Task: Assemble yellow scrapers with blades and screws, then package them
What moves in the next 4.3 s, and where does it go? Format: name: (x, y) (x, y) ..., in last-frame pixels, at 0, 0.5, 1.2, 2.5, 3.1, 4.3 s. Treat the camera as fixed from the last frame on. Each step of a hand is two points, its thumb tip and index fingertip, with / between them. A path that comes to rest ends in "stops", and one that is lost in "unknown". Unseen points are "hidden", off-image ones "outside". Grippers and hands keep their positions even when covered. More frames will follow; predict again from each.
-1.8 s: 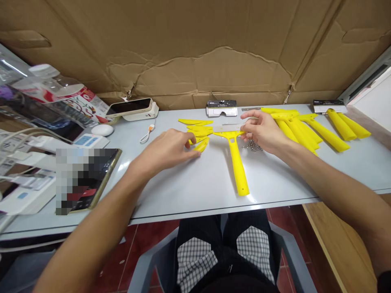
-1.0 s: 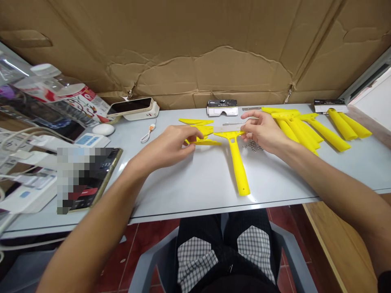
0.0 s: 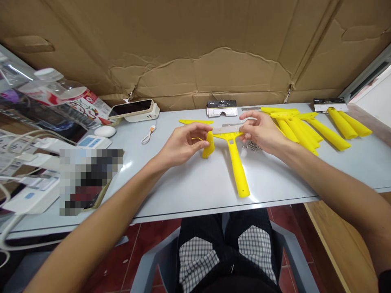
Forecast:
yellow clamp plate: (209, 145) (203, 130) (205, 129) (217, 135) (220, 132) (223, 136)
left hand: (214, 143)/(211, 135) (204, 126)/(201, 122) (207, 139)/(201, 118) (207, 128)/(204, 127) (210, 130)/(204, 131) (214, 136)/(199, 131)
right hand: (239, 130)/(241, 120) (238, 130)/(240, 120) (238, 131)/(239, 121) (236, 133)/(237, 122) (235, 132)/(238, 122) (232, 131)/(233, 127)

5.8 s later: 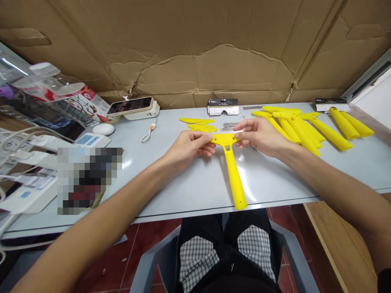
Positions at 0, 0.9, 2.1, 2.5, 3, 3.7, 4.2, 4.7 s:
yellow scraper handle: (233, 172) (236, 172) (235, 174) (235, 174) (235, 174) (235, 174) (238, 181) (241, 187)
yellow clamp plate: (224, 139) (225, 140) (226, 142) (226, 141) (227, 142) (227, 142) (229, 148) (229, 153)
left hand: (213, 137)/(216, 142) (215, 140)/(216, 145) (213, 141)/(215, 146) (213, 140)/(215, 146) (213, 141)/(215, 146) (213, 141)/(216, 147) (219, 144)/(220, 152) (222, 148)/(222, 157)
right hand: (232, 137)/(234, 131) (232, 137)/(234, 132) (261, 138)/(255, 141) (258, 139)/(255, 143) (260, 138)/(254, 143) (258, 139)/(255, 144) (233, 137)/(231, 140) (224, 149)/(221, 152)

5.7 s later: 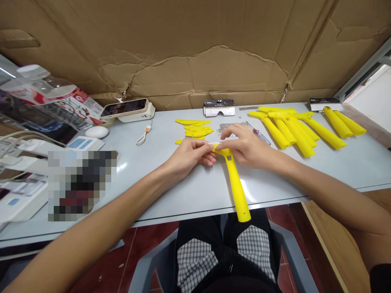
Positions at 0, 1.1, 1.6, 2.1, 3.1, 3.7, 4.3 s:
yellow scraper handle: (236, 182) (233, 169) (224, 163) (206, 161) (187, 159) (193, 165) (195, 167)
yellow clamp plate: (222, 151) (221, 138) (219, 131) (219, 134) (205, 123) (214, 135) (214, 137)
metal scraper blade: hidden hidden hidden hidden (206, 115) (214, 126) (214, 128)
small silver screw: (215, 148) (213, 138) (212, 131) (208, 128) (200, 121) (208, 133) (206, 134)
left hand: (216, 145)/(217, 153) (209, 137)/(211, 143) (214, 139)/(204, 125) (218, 148)/(215, 129) (205, 137)/(201, 138) (213, 147)/(205, 151) (221, 143)/(209, 159)
right hand: (232, 146)/(216, 150) (229, 134)/(229, 130) (231, 129)/(232, 126) (226, 135)/(232, 132) (235, 121)/(237, 126) (226, 135)/(228, 141) (225, 138)/(227, 143)

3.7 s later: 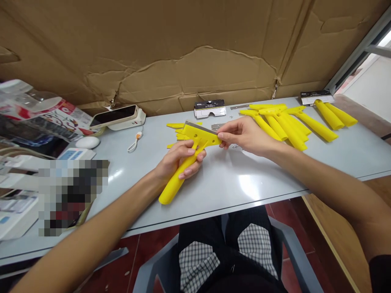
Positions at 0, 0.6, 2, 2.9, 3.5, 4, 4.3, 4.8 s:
small silver screw: hidden hidden hidden (218, 142) (213, 142) (212, 142) (213, 142) (210, 139)
left hand: (201, 150)/(195, 154) (209, 145)/(199, 161) (208, 148)/(195, 156) (212, 151)/(199, 158) (213, 153)/(200, 159) (213, 154)/(200, 159) (213, 154)/(201, 159) (208, 149)/(196, 155)
right hand: (215, 136)/(217, 142) (215, 138)/(217, 144) (251, 141)/(251, 144) (219, 144)/(218, 144) (214, 145)/(213, 143) (213, 145)/(213, 144) (214, 145)/(213, 143) (237, 129)/(238, 129)

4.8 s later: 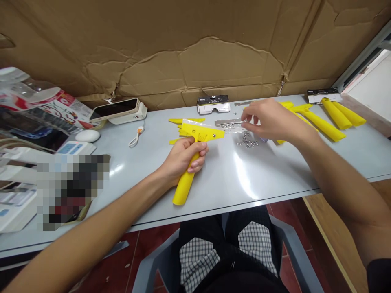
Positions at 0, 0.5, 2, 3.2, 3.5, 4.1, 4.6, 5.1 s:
clear-handled screwdriver: hidden (256, 131) (235, 132) (233, 129) (232, 128) (231, 127) (229, 130) (232, 129)
right hand: (242, 126)/(243, 126) (254, 132)/(253, 126) (242, 135)/(232, 134) (239, 128)/(229, 135) (241, 126)/(229, 131) (240, 124)/(225, 129) (233, 128)/(220, 133) (234, 130)/(226, 131)

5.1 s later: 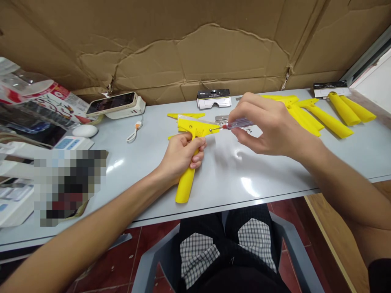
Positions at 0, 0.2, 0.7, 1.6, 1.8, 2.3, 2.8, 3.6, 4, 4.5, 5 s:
right hand: (236, 125)/(227, 127) (237, 122)/(232, 124) (240, 123)/(234, 121) (240, 124)/(232, 117) (238, 122)/(233, 117) (237, 124)/(233, 120) (237, 126)/(232, 118) (240, 124)/(236, 118) (241, 124)/(231, 116) (242, 121)/(238, 119) (243, 127)/(235, 120)

